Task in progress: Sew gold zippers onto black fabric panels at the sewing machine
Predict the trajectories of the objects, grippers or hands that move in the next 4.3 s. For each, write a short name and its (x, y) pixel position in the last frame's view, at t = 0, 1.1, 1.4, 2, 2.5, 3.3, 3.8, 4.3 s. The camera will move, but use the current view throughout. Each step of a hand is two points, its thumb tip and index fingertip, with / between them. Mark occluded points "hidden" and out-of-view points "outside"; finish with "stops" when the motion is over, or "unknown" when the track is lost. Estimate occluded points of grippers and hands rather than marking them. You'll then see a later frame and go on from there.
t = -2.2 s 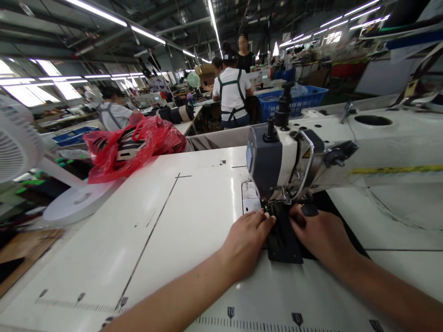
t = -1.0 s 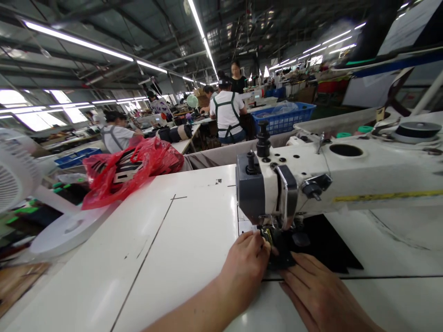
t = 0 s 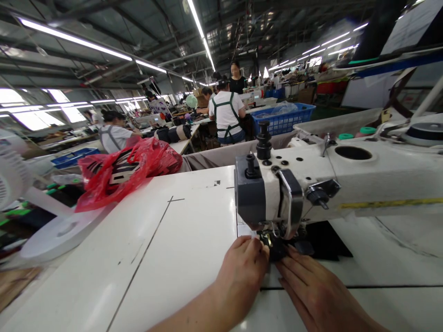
black fabric panel with gold zipper: (311, 240) (316, 234) stops
left hand: (270, 256)/(270, 253) (266, 247)/(267, 248) stops
right hand: (294, 273)/(270, 265) (292, 264)/(269, 253) (292, 261)/(267, 251) (289, 260)/(267, 252) stops

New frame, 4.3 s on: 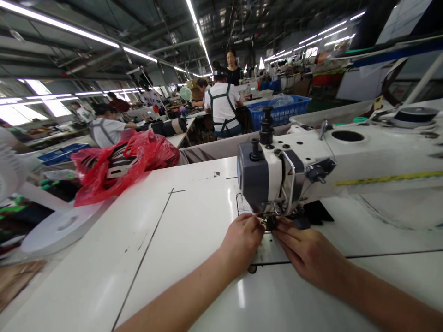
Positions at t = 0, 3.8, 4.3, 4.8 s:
black fabric panel with gold zipper: (311, 214) (321, 267) (327, 251) (330, 251)
left hand: (265, 229)/(265, 231) (262, 234)/(267, 228) (258, 222)/(262, 223) (265, 236)/(267, 235)
right hand: (286, 240)/(267, 231) (319, 220)/(317, 219) (276, 240)/(267, 231) (281, 240)/(277, 243)

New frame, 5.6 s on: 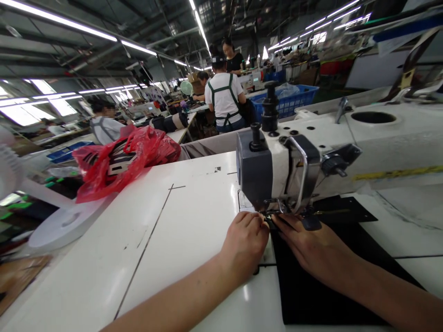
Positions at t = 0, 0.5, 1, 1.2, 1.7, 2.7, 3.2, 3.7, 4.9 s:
black fabric panel with gold zipper: (339, 249) (334, 248) (340, 247) (341, 246) (339, 244) (301, 277) (298, 294) (332, 306) (328, 285)
left hand: (267, 230)/(269, 230) (269, 228)/(269, 228) (266, 229)/(270, 228) (267, 228)/(269, 227) (268, 227)/(269, 226) (261, 242)/(271, 233) (266, 238)/(269, 232) (280, 236)/(289, 235) (266, 247)/(268, 250)

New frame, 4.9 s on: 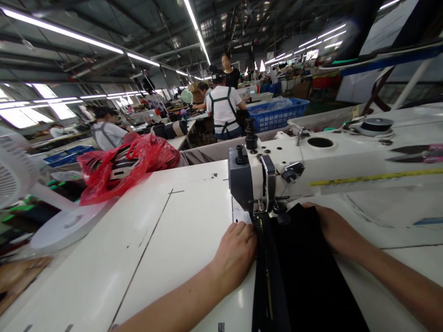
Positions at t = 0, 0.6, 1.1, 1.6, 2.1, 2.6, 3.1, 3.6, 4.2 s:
black fabric panel with gold zipper: (301, 272) (299, 274) (304, 271) (299, 271) (301, 273) (302, 264) (299, 261) (297, 255) (287, 239)
left hand: (253, 243)/(255, 246) (254, 244)/(256, 248) (256, 244)/(259, 244) (258, 244)/(263, 234) (260, 245)/(263, 239) (256, 238)/(262, 232) (255, 252)/(266, 240) (263, 293)/(274, 283) (263, 256)/(263, 261)
right hand: (302, 218)/(297, 222) (313, 202)/(314, 213) (301, 207)/(304, 208) (274, 246)/(264, 229) (274, 245)/(264, 228) (273, 237)/(263, 222) (274, 251)/(269, 246) (291, 308)/(275, 298) (275, 262)/(276, 264)

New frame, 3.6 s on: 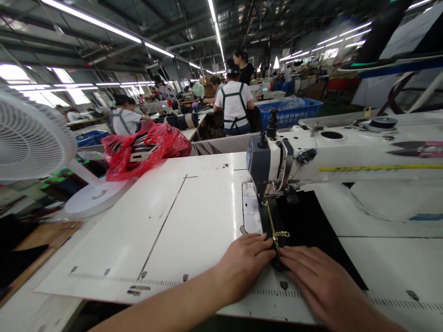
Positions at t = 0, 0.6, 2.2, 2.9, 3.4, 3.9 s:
black fabric panel with gold zipper: (301, 231) (294, 215) (305, 230) (301, 222) (302, 217) (290, 215)
left hand: (270, 258)/(278, 253) (272, 229)/(271, 232) (274, 242)/(274, 226) (267, 222)/(273, 216) (264, 215)/(269, 215) (269, 222)/(271, 217)
right hand: (293, 266)/(280, 260) (283, 232)/(283, 234) unknown

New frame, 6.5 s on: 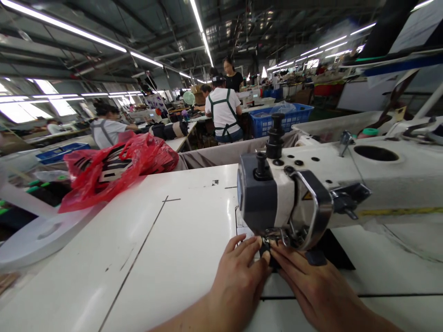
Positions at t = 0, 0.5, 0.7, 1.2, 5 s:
black fabric panel with gold zipper: (325, 251) (326, 249) (325, 246) (326, 243) (336, 297)
left hand: (267, 262)/(273, 260) (267, 267)/(272, 264) (265, 262)/(270, 259) (266, 254)/(269, 251) (264, 259)/(267, 251)
right hand: (293, 263)/(268, 250) (291, 264)/(274, 252) (290, 259)/(275, 249) (286, 248)/(273, 246) (300, 266)/(284, 252)

